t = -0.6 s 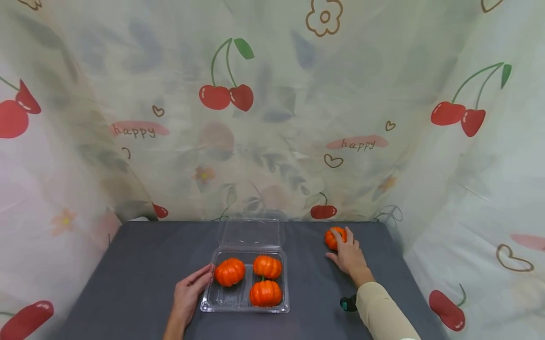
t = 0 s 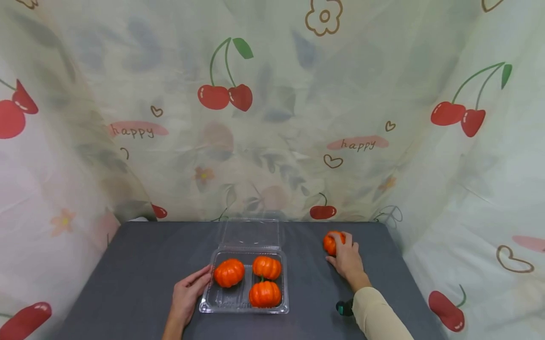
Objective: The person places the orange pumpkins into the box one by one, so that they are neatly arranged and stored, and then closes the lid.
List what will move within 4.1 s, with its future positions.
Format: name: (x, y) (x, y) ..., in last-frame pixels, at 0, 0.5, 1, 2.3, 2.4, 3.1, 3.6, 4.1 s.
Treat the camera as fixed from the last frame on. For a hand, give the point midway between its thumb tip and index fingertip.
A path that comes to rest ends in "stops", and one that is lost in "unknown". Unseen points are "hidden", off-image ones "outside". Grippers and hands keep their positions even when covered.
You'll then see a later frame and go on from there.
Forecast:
small orange pumpkin: (334, 243) (328, 247) (318, 245) (297, 248) (295, 249) (283, 252) (274, 249) (259, 257)
right hand: (327, 242) (322, 244) (311, 241) (295, 240) (293, 240) (281, 242) (272, 243) (261, 252)

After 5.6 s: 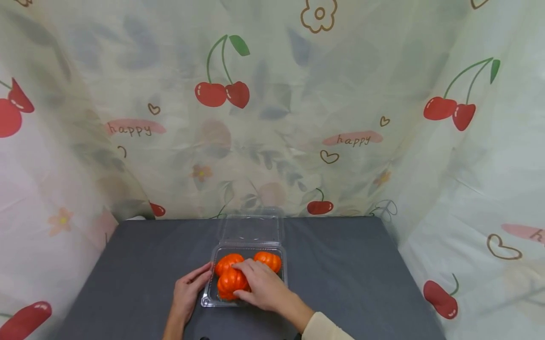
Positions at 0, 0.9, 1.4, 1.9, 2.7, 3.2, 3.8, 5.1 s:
right hand: (234, 276) (235, 283) (240, 286) (251, 270) (283, 245) (283, 247) (281, 246) (284, 241)

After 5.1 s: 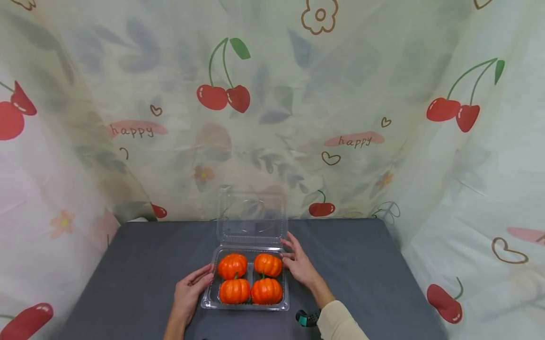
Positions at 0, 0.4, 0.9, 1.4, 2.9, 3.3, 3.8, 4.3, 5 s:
small orange pumpkin: (234, 291) (234, 291) (234, 291) (234, 291) (234, 291) (235, 287) (239, 276) (243, 266) (245, 268)
clear plastic clamshell box: (247, 277) (246, 277) (247, 277) (247, 276) (247, 276) (248, 272) (252, 263) (255, 255) (257, 255)
left hand: (215, 265) (215, 265) (215, 266) (215, 265) (213, 265) (213, 264) (218, 257) (220, 252) (224, 267)
right hand: (285, 242) (284, 244) (284, 247) (284, 249) (284, 254) (284, 254) (287, 253) (290, 249) (294, 255)

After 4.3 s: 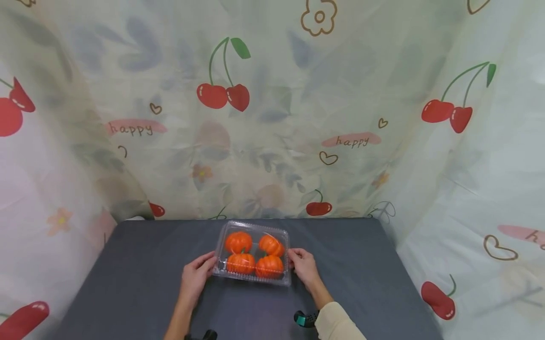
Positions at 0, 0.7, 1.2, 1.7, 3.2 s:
left hand: (219, 251) (222, 265) (225, 278) (225, 266) (223, 267)
right hand: (288, 248) (291, 253) (294, 260) (286, 262) (287, 266)

